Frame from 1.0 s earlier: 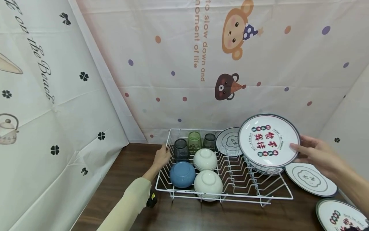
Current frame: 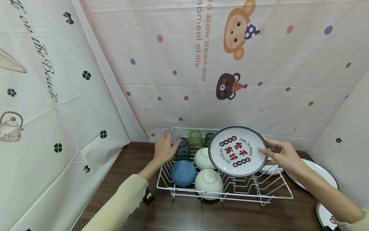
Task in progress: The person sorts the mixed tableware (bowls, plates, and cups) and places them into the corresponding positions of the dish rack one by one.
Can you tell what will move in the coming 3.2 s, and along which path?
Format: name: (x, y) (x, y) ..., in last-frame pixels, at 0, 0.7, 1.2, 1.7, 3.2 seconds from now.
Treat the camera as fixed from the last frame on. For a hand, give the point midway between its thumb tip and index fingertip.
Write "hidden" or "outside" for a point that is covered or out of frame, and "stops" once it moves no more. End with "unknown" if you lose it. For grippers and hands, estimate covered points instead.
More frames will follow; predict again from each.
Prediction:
white plate with red Chinese characters: (238, 151) (224, 151) (220, 141) (230, 133) (238, 143)
left hand: (178, 137) (204, 144) (205, 135) (221, 124) (232, 134)
right hand: (260, 144) (248, 145) (269, 146) (271, 153) (270, 155)

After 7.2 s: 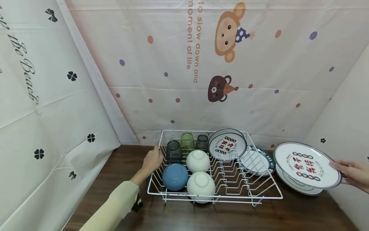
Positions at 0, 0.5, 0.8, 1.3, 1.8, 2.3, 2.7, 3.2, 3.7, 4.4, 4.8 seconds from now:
white plate with red Chinese characters: hidden (276, 145) (261, 147) (244, 154) (233, 159) (215, 159) (216, 156) (217, 136) (227, 134) (232, 141) (233, 146)
left hand: (159, 152) (160, 152) (160, 152) (159, 150) (180, 141) (195, 154) (196, 148) (201, 129) (214, 126) (221, 132) (224, 136)

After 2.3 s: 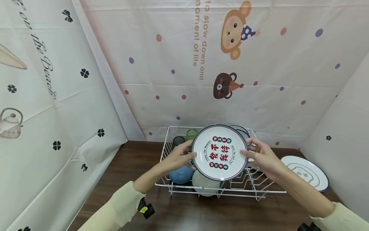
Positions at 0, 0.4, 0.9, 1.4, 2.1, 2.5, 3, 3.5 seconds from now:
white plate with red Chinese characters: (220, 153) (220, 151) (221, 131) (230, 130) (235, 137) (237, 143) (235, 148) (235, 150)
left hand: (200, 149) (201, 143) (206, 125) (219, 122) (226, 128) (229, 133) (228, 137) (227, 140)
right hand: (243, 149) (242, 145) (269, 151) (270, 160) stops

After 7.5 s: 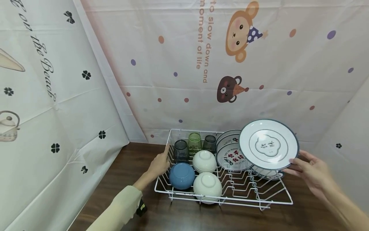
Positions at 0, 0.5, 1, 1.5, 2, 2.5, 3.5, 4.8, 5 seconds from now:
white plate with black flower outline: (269, 145) (248, 145) (237, 151) (225, 154) (225, 157) (224, 154) (234, 149) (240, 162) (238, 163)
left hand: (168, 152) (170, 154) (175, 149) (198, 150) (202, 152) (202, 148) (222, 141) (233, 150) (230, 150)
right hand: (294, 158) (277, 150) (265, 150) (254, 153) (253, 157) (264, 157) (279, 171) stops

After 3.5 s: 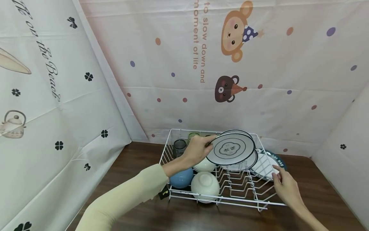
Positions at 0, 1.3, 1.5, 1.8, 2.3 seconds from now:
white plate with black flower outline: (230, 149) (237, 162) (235, 164) stops
left hand: (218, 140) (230, 150) (227, 150) stops

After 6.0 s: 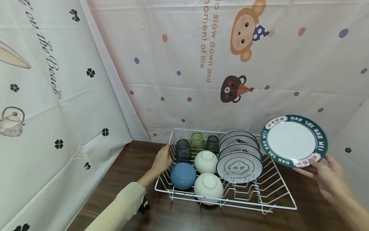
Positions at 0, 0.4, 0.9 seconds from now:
plate with lettered teal rim: (293, 141) (267, 143) (247, 152)
right hand: (319, 153) (293, 147) (274, 152)

